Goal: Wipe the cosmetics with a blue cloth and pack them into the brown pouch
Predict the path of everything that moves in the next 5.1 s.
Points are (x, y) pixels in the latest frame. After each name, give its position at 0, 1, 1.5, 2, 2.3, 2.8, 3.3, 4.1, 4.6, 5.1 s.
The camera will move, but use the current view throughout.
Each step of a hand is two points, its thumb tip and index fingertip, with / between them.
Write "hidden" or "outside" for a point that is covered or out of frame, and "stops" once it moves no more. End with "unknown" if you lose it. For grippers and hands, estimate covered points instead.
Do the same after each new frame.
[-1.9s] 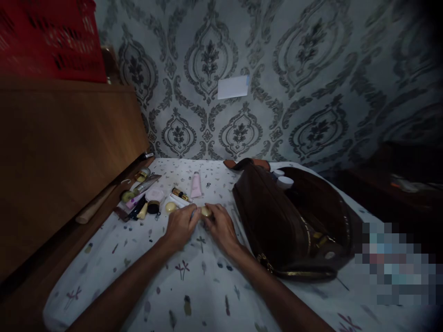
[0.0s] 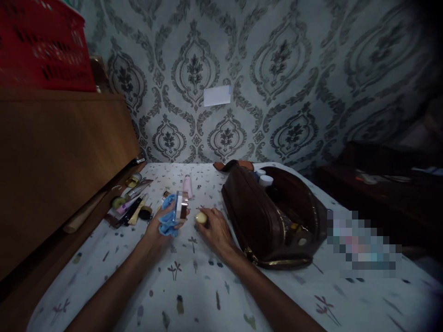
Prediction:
blue cloth: (168, 218) (196, 216) (184, 219) (196, 214) (243, 209) (251, 223) stops
small bottle with cream-yellow cap: (202, 219) (205, 220) (190, 223) (208, 220) (301, 229) (344, 197) hidden hidden hidden hidden
round powder jar with pink lid: (181, 207) hidden hidden hidden (200, 225) stops
left hand: (178, 202)/(182, 201) (201, 211)/(202, 205) (195, 202)/(186, 216) (210, 209)/(209, 200) (244, 219)/(261, 208) (240, 221)/(274, 211) stops
right hand: (201, 221)/(199, 213) (199, 222)/(202, 204) (182, 232)/(188, 209) (205, 230)/(205, 207) (296, 239)/(303, 214) (330, 202)/(336, 186) (270, 191)/(265, 191) (258, 200)/(251, 198) unknown

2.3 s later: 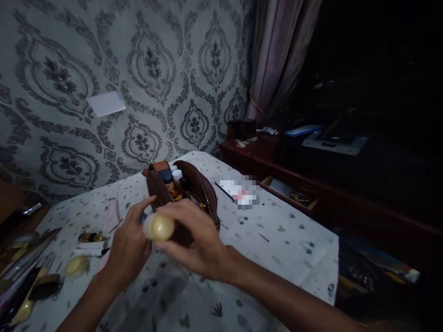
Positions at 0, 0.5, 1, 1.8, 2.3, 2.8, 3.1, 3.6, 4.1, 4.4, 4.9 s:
blue cloth: (145, 219) (149, 232) (147, 234) (148, 235) (148, 233) (148, 234) (148, 234) (120, 243) (105, 253) (104, 263) (116, 274)
small bottle with cream-yellow cap: (160, 227) (191, 179) hidden hidden hidden hidden (164, 199) hidden hidden hidden hidden
round powder jar with pink lid: (105, 262) (105, 262) (105, 262) (105, 262) (105, 262) (105, 262) (105, 262) (105, 262) (105, 262) (106, 266) (122, 277)
left hand: (149, 228)/(162, 209) (143, 234)/(164, 210) (140, 235)/(163, 211) (140, 236)/(163, 211) (141, 237)/(163, 212) (141, 237)/(163, 210) (141, 237)/(164, 210) (116, 242)/(131, 219) (110, 247)/(115, 242) (98, 251)/(112, 243) (127, 256)/(134, 256)
right hand: (157, 239)/(153, 215) (190, 185)/(189, 171) (173, 186)/(171, 187) (171, 197)/(166, 198) unknown

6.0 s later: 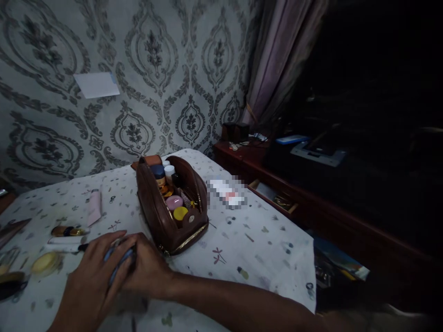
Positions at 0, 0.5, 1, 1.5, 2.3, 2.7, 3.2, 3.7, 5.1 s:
blue cloth: (119, 260) (105, 268) (90, 277) (82, 281) (85, 282) (98, 268) (88, 271) (105, 261) (115, 257)
round powder jar with pink lid: (132, 263) (102, 291) (105, 263) (85, 285) (90, 273) (97, 267) (92, 266) (110, 249) (98, 253)
right hand: (101, 290)/(114, 250) (100, 319)/(94, 264) (102, 288)/(111, 243) (101, 308)/(99, 251) (93, 300)/(109, 250) (109, 255)/(114, 241) (109, 256)/(112, 246) (127, 232)/(114, 254) (124, 230)/(119, 249)

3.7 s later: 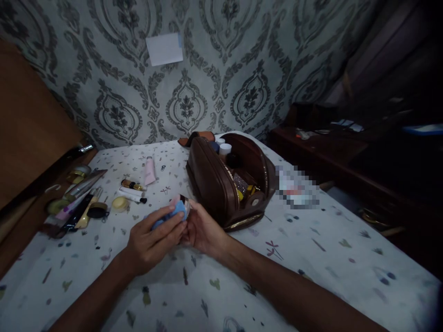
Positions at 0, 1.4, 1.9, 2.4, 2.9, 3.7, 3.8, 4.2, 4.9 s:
blue cloth: (171, 217) (182, 217) (164, 203) (169, 209) (164, 228) (164, 226) (164, 226) (162, 215) (162, 212)
round powder jar with pink lid: (183, 207) (177, 207) (176, 210) (181, 204) (180, 216) (175, 220) (177, 212) (175, 213) (178, 206)
left hand: (177, 232)/(186, 225) (172, 235)/(189, 225) (163, 214)/(173, 200) (166, 223)/(178, 214) (174, 223)/(170, 199) unknown
right hand: (186, 198)/(174, 214) (186, 196)/(179, 211) (184, 202)/(173, 203) (188, 195)/(177, 197) (181, 200)/(173, 221) (180, 209)/(174, 216) (181, 206)/(175, 211) (181, 206)/(170, 201) (181, 207)/(183, 193)

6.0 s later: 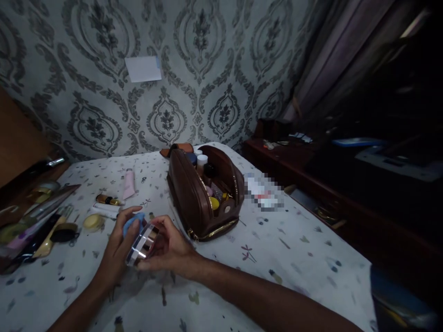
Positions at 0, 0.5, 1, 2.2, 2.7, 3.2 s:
blue cloth: (132, 224) (132, 234) (135, 228) (132, 234) (154, 225) (182, 214)
round powder jar with pink lid: (143, 245) (155, 227) (149, 232) (146, 238) (156, 238) (230, 219)
left hand: (136, 218)/(139, 210) (145, 230)/(141, 216) (148, 254)/(148, 209) (147, 255)/(144, 216) unknown
right hand: (137, 272)/(151, 227) (169, 217)/(162, 221) (152, 234)/(147, 215) (154, 235)/(136, 233) (143, 274)/(153, 250) (243, 229)/(218, 190)

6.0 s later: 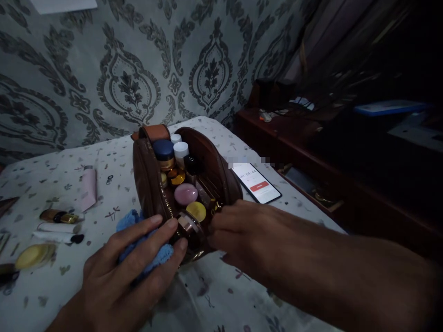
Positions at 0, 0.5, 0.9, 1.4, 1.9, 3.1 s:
blue cloth: (144, 244) (145, 242) (153, 212) (159, 186) (154, 186) (176, 238)
round powder jar with pink lid: (189, 227) (189, 227) hidden hidden hidden (203, 229)
right hand: (214, 249)/(203, 255) (229, 267)/(214, 262) (228, 272)/(215, 279) (226, 265)/(211, 269) (229, 268)/(210, 267) (219, 266)/(205, 260)

